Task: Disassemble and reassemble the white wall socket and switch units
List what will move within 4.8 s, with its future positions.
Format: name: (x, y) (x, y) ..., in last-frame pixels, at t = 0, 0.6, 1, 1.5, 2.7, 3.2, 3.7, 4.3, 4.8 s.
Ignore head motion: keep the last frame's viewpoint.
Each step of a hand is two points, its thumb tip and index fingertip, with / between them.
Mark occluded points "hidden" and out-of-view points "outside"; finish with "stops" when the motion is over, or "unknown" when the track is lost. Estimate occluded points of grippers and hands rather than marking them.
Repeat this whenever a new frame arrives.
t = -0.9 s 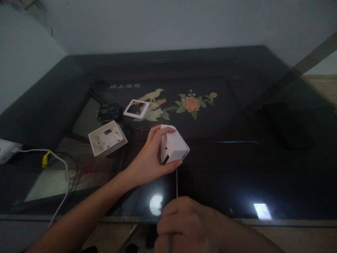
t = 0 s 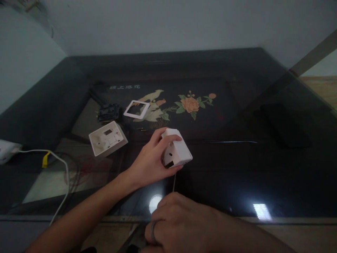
white wall socket with back box: (176, 150) (172, 146) (172, 148) (168, 147) (175, 146) (184, 151) (186, 148) stops
white square cover frame: (190, 154) (185, 148) (185, 150) (186, 146) (200, 126) (202, 118) stops
yellow and black screwdriver: (174, 187) (176, 188) (176, 189) (190, 178) (217, 126) (255, 117) (245, 127) (244, 128) (231, 123)
left hand: (178, 165)/(180, 140) (175, 158)/(174, 133) (176, 160)/(174, 133) (176, 155)/(170, 130) (179, 163)/(172, 127) (182, 173)/(182, 137) (178, 165)/(180, 136) stops
right hand: outside/(155, 246) outside outside (174, 238)/(184, 245) (208, 127)/(206, 117) (243, 118)/(244, 104) (250, 125)/(259, 111) (248, 127)/(258, 109) (215, 128)/(216, 116)

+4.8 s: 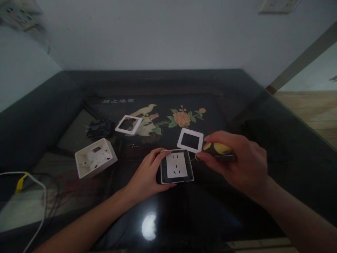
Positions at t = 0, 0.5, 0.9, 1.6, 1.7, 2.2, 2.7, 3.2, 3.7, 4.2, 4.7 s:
yellow and black screwdriver: (212, 149) (200, 143) (196, 139) (199, 139) (198, 137) (199, 137) (199, 135) (200, 135) (200, 133) (196, 134) (198, 137)
left hand: (172, 183)/(172, 152) (184, 179)/(182, 148) (182, 178)/(180, 148) (182, 177)/(177, 147) (182, 176)/(177, 147) (173, 158)/(178, 147) stops
right hand: (198, 153)/(199, 142) (191, 135)/(187, 128) (198, 132)/(186, 130) (197, 140)/(184, 130) (194, 135)/(185, 129) (196, 132)/(189, 124) (200, 131)/(186, 122) (204, 131)/(183, 121) (203, 128)/(184, 120) (195, 133)/(180, 117) (198, 136)/(185, 125)

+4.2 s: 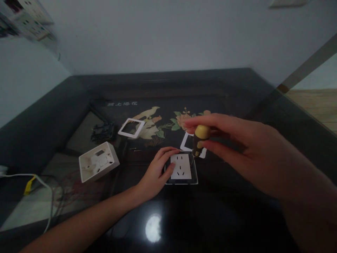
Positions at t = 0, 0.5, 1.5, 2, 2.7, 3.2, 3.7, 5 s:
right hand: (198, 141)/(181, 124) (201, 145)/(186, 133) (194, 143)/(186, 130) (191, 144)/(186, 131) (203, 141)/(184, 125) (198, 147)/(183, 129) (195, 148)/(186, 138) (193, 145)/(186, 133)

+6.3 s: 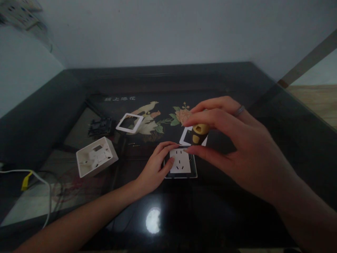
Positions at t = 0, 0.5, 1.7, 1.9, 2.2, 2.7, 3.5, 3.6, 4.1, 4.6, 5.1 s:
yellow and black screwdriver: (197, 137) (200, 137) (202, 140) (201, 139) (201, 137) (188, 147) (136, 142) (137, 138) (145, 138) (163, 139) (163, 141)
left hand: (173, 157)/(180, 148) (173, 157)/(180, 147) (173, 157)/(181, 148) (173, 157)/(181, 147) (173, 157)/(181, 148) (157, 143)/(166, 127) (135, 132)/(138, 110) (134, 129)/(136, 111) (143, 132)/(144, 116) (164, 142)/(182, 122) (174, 148)/(186, 126)
right hand: (196, 139)/(183, 124) (193, 137)/(185, 126) (202, 141)/(185, 123) (200, 137)/(184, 122) (200, 140)/(183, 123) (178, 162)/(193, 127) (173, 186)/(172, 148) (174, 188)/(172, 151) (175, 181)/(172, 153) stops

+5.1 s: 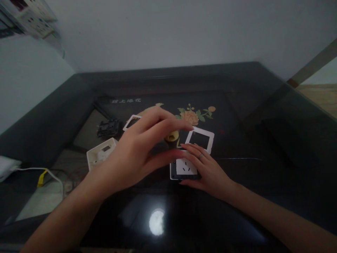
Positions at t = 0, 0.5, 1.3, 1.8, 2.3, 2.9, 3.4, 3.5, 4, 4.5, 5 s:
yellow and black screwdriver: (172, 143) (172, 143) (169, 140) (172, 144) (170, 141) (168, 142) (168, 136) (168, 141) (169, 140) (170, 141) (169, 149)
left hand: (182, 150)/(194, 129) (186, 147)/(190, 134) (168, 146)/(192, 121) (173, 152)/(196, 125) (173, 149)/(197, 118) (166, 148)/(192, 113) (169, 142)/(186, 115) (163, 145)/(185, 113) (167, 147)/(187, 114) (169, 147)/(188, 125) (167, 154)/(192, 126)

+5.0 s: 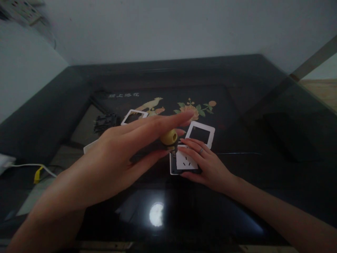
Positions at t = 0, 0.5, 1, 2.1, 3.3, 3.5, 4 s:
yellow and black screwdriver: (170, 142) (169, 136) (170, 135) (170, 133) (166, 133) (168, 133) (169, 134)
left hand: (168, 147)/(195, 117) (170, 144)/(189, 116) (171, 142)/(190, 117) (174, 140)/(191, 118) (170, 143)/(194, 105) (173, 143)/(189, 113) (174, 142)/(192, 113)

